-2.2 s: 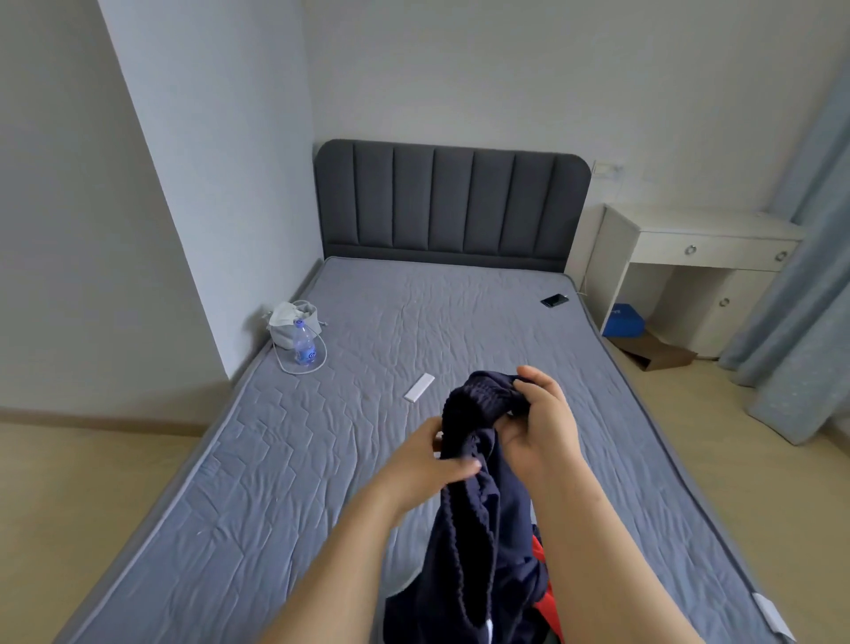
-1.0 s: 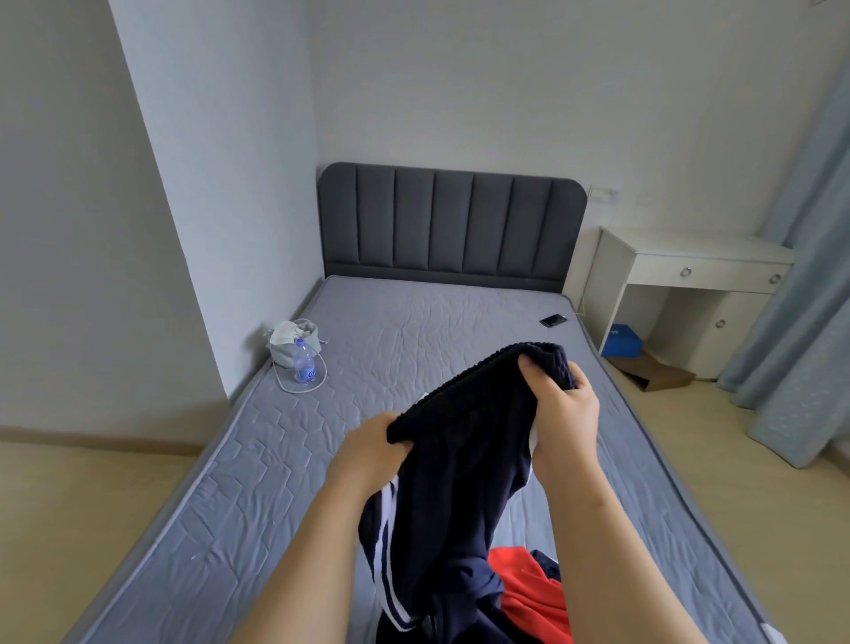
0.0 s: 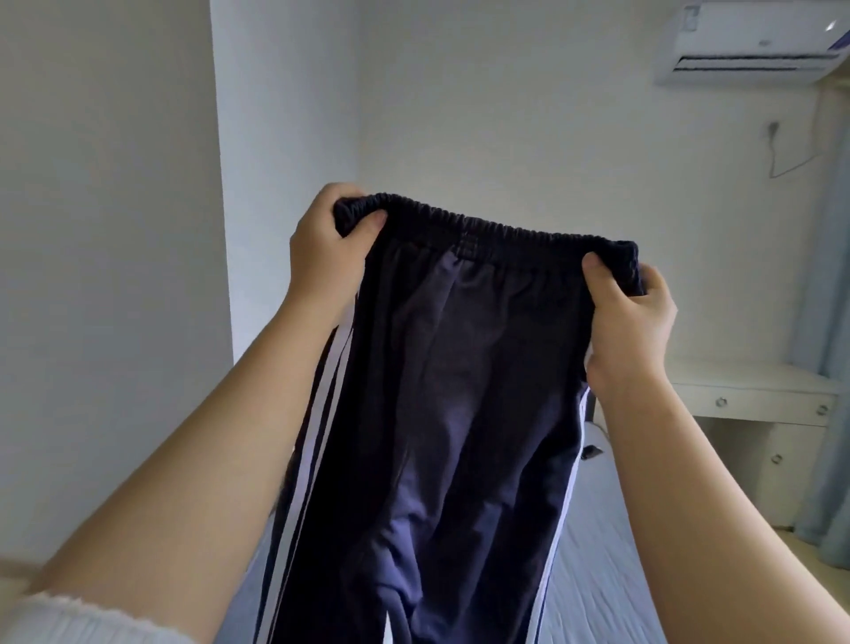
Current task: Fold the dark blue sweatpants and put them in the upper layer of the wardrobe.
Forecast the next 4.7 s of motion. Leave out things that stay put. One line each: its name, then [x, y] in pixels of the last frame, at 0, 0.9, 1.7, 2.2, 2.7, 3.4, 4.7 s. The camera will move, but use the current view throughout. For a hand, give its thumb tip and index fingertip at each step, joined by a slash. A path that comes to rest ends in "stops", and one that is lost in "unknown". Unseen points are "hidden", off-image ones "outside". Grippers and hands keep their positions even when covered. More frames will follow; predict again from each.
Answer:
dark blue sweatpants with white stripes: [452, 425] [419, 514] [420, 546] [446, 585] [395, 559] [427, 630] [159, 536]
left hand: [378, 208]/[368, 196] [345, 371]/[352, 361] [343, 411]/[357, 419] [411, 460]/[414, 449] [417, 454]/[408, 403] [418, 453]/[419, 393] [173, 409]/[163, 398]
right hand: [588, 254]/[598, 277] [526, 376]/[515, 375] [502, 420]/[498, 423] [440, 460]/[453, 466] [429, 458]/[409, 434] [448, 431]/[476, 404] [188, 426]/[210, 377]

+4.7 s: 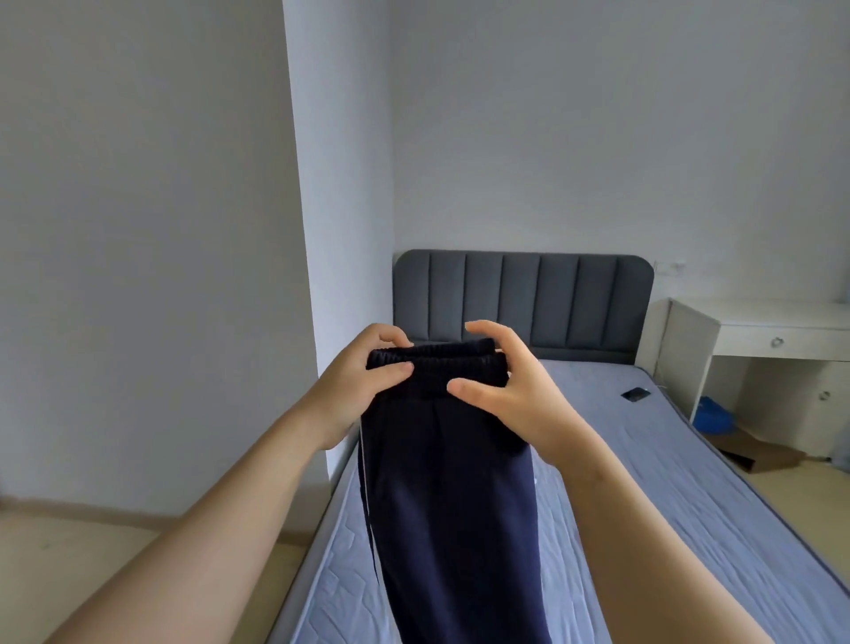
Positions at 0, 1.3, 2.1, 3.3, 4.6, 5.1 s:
dark blue sweatpants with white stripes: [452, 491] [490, 324] [485, 479] [484, 541] outside outside
left hand: [411, 362]/[416, 351] [429, 209]/[424, 197] [414, 339]/[407, 332] [417, 482]/[420, 477] [410, 597]/[404, 592] outside
right hand: [445, 379]/[463, 326] [546, 204]/[543, 206] [529, 331]/[523, 331] [544, 480]/[545, 484] [481, 595]/[476, 588] outside

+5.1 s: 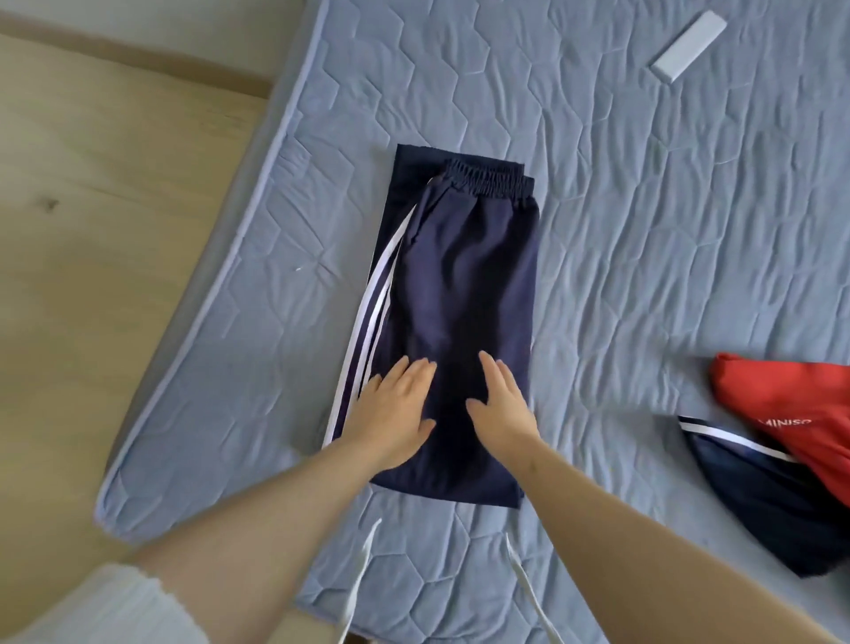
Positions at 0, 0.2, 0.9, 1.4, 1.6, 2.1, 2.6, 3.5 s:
dark blue sweatpants with white stripes: [452, 325] [446, 325] [452, 319] [453, 398] [441, 477] [443, 479] [462, 400] [456, 395]
left hand: [432, 411]/[431, 352] [416, 446]/[418, 397] [336, 469]/[370, 448] [350, 524]/[368, 528] [320, 623]/[330, 641] [329, 520]/[345, 520] [383, 321]/[382, 254] [407, 388]/[393, 392]
right hand: [473, 398]/[480, 346] [462, 424]/[460, 381] [493, 471]/[463, 426] [517, 560]/[476, 519] outside/[469, 621] [538, 567]/[515, 526] [567, 346]/[609, 305] [515, 393]/[505, 411]

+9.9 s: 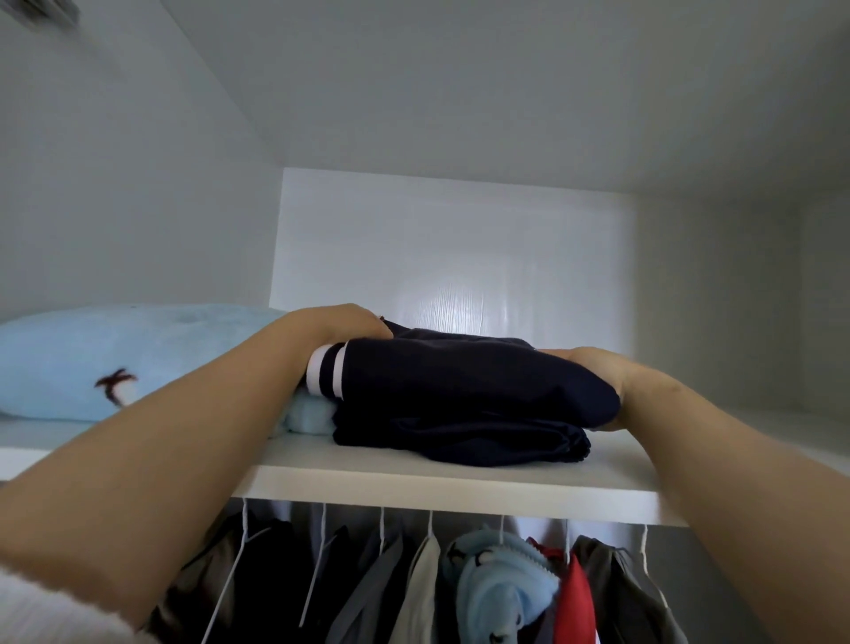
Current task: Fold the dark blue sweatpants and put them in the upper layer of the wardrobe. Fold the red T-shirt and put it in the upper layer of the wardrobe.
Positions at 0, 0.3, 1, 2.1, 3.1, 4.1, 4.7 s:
dark blue sweatpants with white stripes: [462, 376] [461, 378] [449, 390] [454, 384] hidden hidden hidden
left hand: [383, 337]/[383, 343] [377, 351]/[388, 347] [411, 376]/[403, 395] [381, 377]/[399, 382] unknown
right hand: [526, 360]/[512, 370] [530, 371]/[522, 380] [454, 379]/[446, 396] [475, 414]/[498, 372] unknown

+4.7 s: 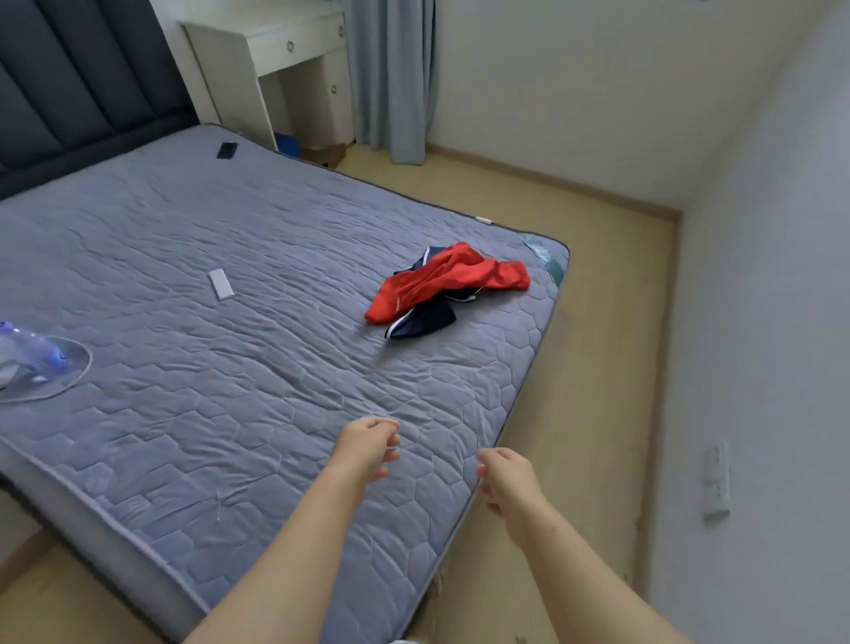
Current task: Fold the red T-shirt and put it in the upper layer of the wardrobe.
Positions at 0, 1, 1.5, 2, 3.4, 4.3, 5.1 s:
second pair of dark blue striped sweatpants: [422, 315] [422, 315] [422, 315] [424, 312] [453, 221] [443, 187] [426, 201]
left hand: [391, 426]/[402, 428] [454, 297]/[457, 291] [465, 313]/[467, 312] [444, 312]/[443, 315] [405, 169]/[410, 170] [398, 159]/[405, 155] [424, 180]/[419, 175]
right hand: [478, 462]/[476, 466] [496, 298]/[496, 295] [487, 310]/[482, 312] [470, 298]/[470, 290] [443, 198]/[418, 187] [426, 107]/[422, 118] [398, 130]/[400, 130]

